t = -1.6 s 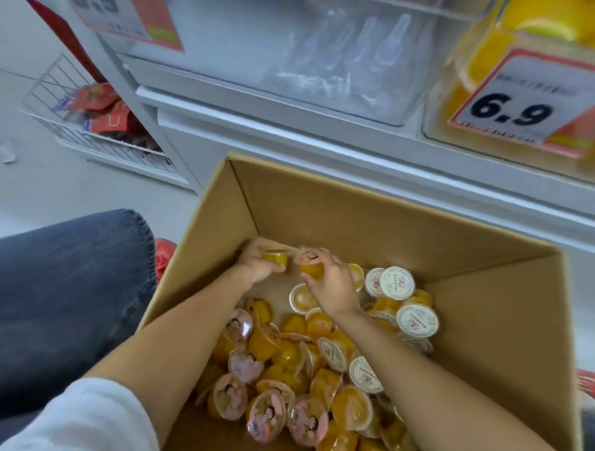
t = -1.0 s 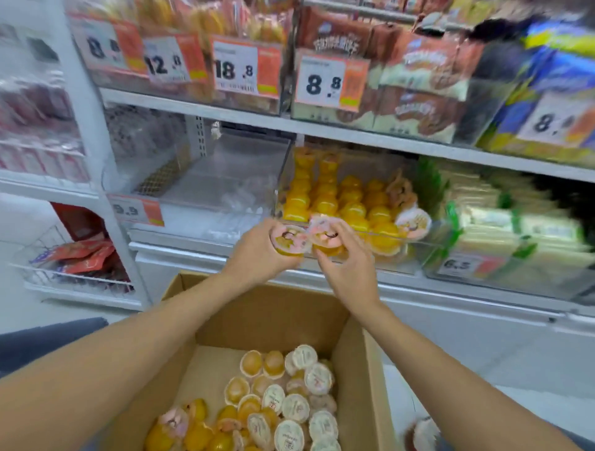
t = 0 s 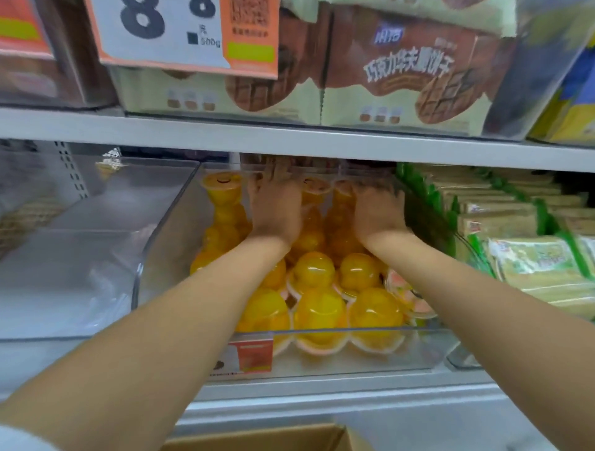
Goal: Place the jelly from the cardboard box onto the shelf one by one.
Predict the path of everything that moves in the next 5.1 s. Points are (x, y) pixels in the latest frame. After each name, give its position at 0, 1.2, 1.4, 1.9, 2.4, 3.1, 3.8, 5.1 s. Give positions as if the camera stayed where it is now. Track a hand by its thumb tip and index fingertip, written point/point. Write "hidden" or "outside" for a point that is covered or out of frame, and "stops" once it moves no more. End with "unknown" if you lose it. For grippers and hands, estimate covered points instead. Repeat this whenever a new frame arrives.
orange jelly cup with pink lid: hidden hidden hidden hidden outside (166, 297) (220, 208) (216, 206)
orange jelly cup with pink lid: hidden hidden hidden hidden outside (263, 298) (268, 212) (266, 206)
left hand: (313, 203)/(303, 165) (236, 319)/(233, 322) outside outside outside (198, 332)/(172, 274) (205, 205)/(211, 186) outside
right hand: (355, 199)/(351, 187) (297, 336)/(289, 326) outside outside outside (237, 347)/(267, 276) (280, 237)/(276, 205) outside

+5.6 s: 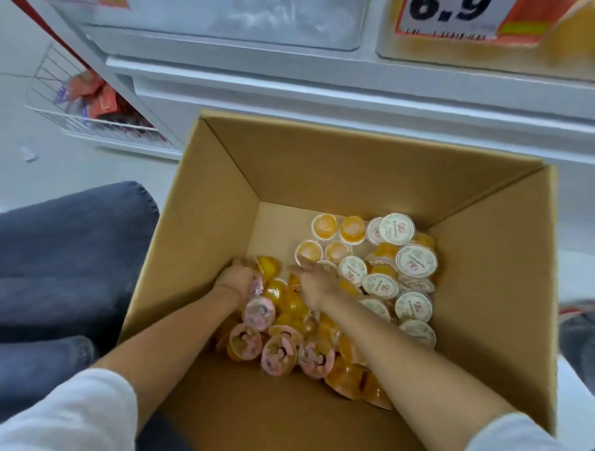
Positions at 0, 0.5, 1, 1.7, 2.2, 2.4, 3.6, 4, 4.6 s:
orange jelly cup with pink lid: (254, 284) (264, 268) (387, 147) outside outside outside hidden hidden outside
orange jelly cup with pink lid: hidden (292, 269) (463, 138) outside outside outside hidden hidden outside
orange jelly cup with pink lid: hidden hidden hidden hidden hidden hidden hidden (274, 299) (460, 59)
orange jelly cup with pink lid: hidden hidden hidden hidden hidden hidden (284, 332) (292, 311) (575, 72)
left hand: (253, 281)/(253, 279) (267, 269)/(261, 249) (403, 152)/(388, 103) outside outside outside unknown
right hand: (305, 290)/(290, 264) (305, 267)/(301, 256) (421, 157)/(463, 90) outside outside outside (288, 334)/(281, 318) (302, 317)/(288, 294) (497, 127)/outside

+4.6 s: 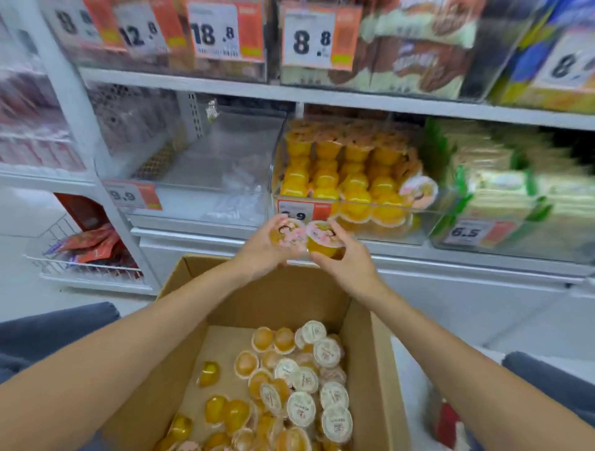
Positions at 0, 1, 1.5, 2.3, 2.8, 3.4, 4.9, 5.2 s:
orange jelly cup with pink lid: (290, 234) (298, 158) (296, 153) stops
orange jelly cup with pink lid: (324, 238) (327, 158) stops
orange jelly cup with pink lid: hidden hidden hidden outside (220, 393) (331, 219) (363, 161) (363, 161)
orange jelly cup with pink lid: hidden hidden hidden outside (242, 393) (370, 219) (395, 164) (395, 164)
left hand: (305, 251)/(291, 219) (301, 163)/(299, 146) (273, 197)/(271, 198) outside (212, 389)/(208, 387) (345, 227)/(333, 202) (292, 254)/(289, 253) (200, 376)/(197, 378)
right hand: (310, 254)/(328, 219) (331, 168)/(338, 149) (312, 226)/(307, 223) outside/(229, 450) (247, 388)/(248, 385) (355, 231)/(376, 203) (316, 266)/(312, 256) (259, 370)/(252, 363)

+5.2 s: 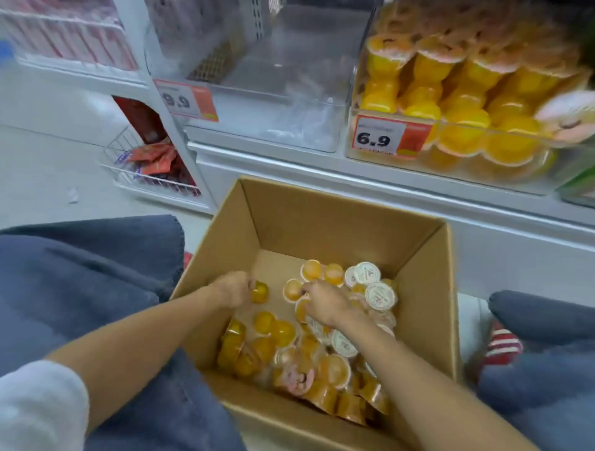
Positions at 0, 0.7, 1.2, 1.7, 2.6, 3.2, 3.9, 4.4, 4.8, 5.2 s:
orange jelly cup with pink lid: hidden hidden (268, 287) (370, 143) (393, 73) (388, 72) (380, 74) stops
orange jelly cup with pink lid: (283, 332) (265, 347) (296, 290) (408, 169) (435, 84) (431, 83) (435, 78) stops
orange jelly cup with pink lid: hidden hidden hidden hidden hidden hidden (231, 335) (237, 332) (240, 330) (281, 277)
orange jelly cup with pink lid: (297, 378) (297, 378) (297, 378) (297, 378) (297, 378) (297, 378) (297, 378) (293, 375) (295, 374) (314, 295)
left hand: (252, 297)/(249, 299) (244, 362)/(243, 341) (271, 280)/(275, 277) (368, 135)/(359, 131) (411, 82)/(399, 60) (390, 88)/(403, 55) (264, 274)/(269, 273) (234, 331)/(239, 324) (245, 339)/(254, 315) (287, 288)/(283, 270)
right hand: (309, 303)/(302, 295) (293, 352)/(272, 327) (294, 291)/(296, 282) (415, 150)/(401, 159) (444, 74)/(465, 64) (445, 72)/(462, 56) (330, 286)/(321, 288) (293, 381)/(293, 371) (297, 392)/(297, 361) (306, 309)/(318, 277)

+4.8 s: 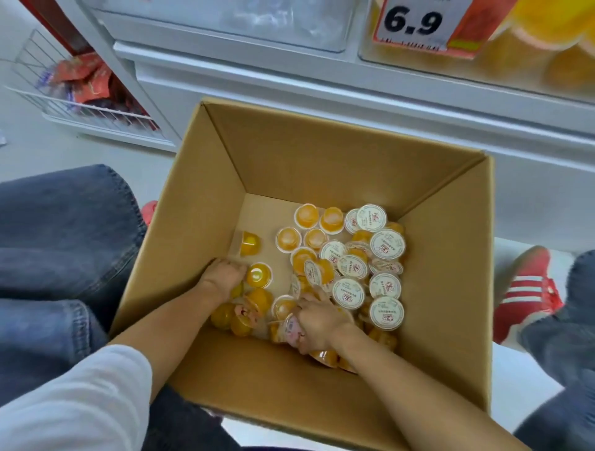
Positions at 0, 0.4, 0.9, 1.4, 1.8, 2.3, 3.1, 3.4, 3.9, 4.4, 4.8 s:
orange jelly cup with pink lid: (232, 284) (273, 230) outside outside outside outside outside stops
orange jelly cup with pink lid: (296, 330) (315, 252) outside outside outside outside outside stops
orange jelly cup with pink lid: (248, 244) (248, 244) (248, 244) (248, 244) (248, 244) (248, 244) (248, 244) (251, 245) (247, 247) (297, 153) outside
orange jelly cup with pink lid: (258, 275) (258, 275) (258, 275) (258, 275) (258, 275) (258, 275) (258, 275) (258, 275) (269, 267) (348, 153) outside
left hand: (239, 295)/(245, 268) (281, 245)/(274, 221) outside outside outside outside (254, 226)/(254, 223) (248, 243)/(248, 222) (247, 255)/(248, 238) (325, 176)/(304, 160) outside
right hand: (299, 347)/(297, 315) (306, 268)/(318, 229) outside outside outside outside (335, 239)/(326, 233) (285, 275)/(272, 264) (271, 276)/(266, 254) (343, 154)/(356, 118) outside

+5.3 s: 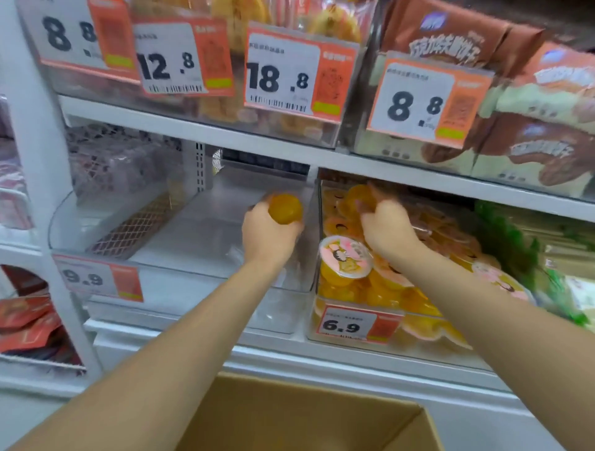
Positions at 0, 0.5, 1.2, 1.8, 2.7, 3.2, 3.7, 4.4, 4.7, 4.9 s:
orange jelly cup with pink lid: (284, 208) (293, 203) (298, 199) (339, 186) (348, 206) stops
orange jelly cup with pink lid: (360, 202) (343, 189) hidden hidden (343, 183) stops
left hand: (302, 222)/(289, 204) (307, 215)/(294, 188) (313, 209)/(297, 183) (314, 205)/(306, 196) (297, 234)/(300, 239) outside outside outside outside (244, 438)/(247, 431)
right hand: (361, 203)/(367, 191) (336, 187)/(344, 171) (320, 187)/(319, 175) (332, 185)/(342, 163) (347, 217)/(346, 206) outside/(292, 445) outside outside outside outside/(282, 425)

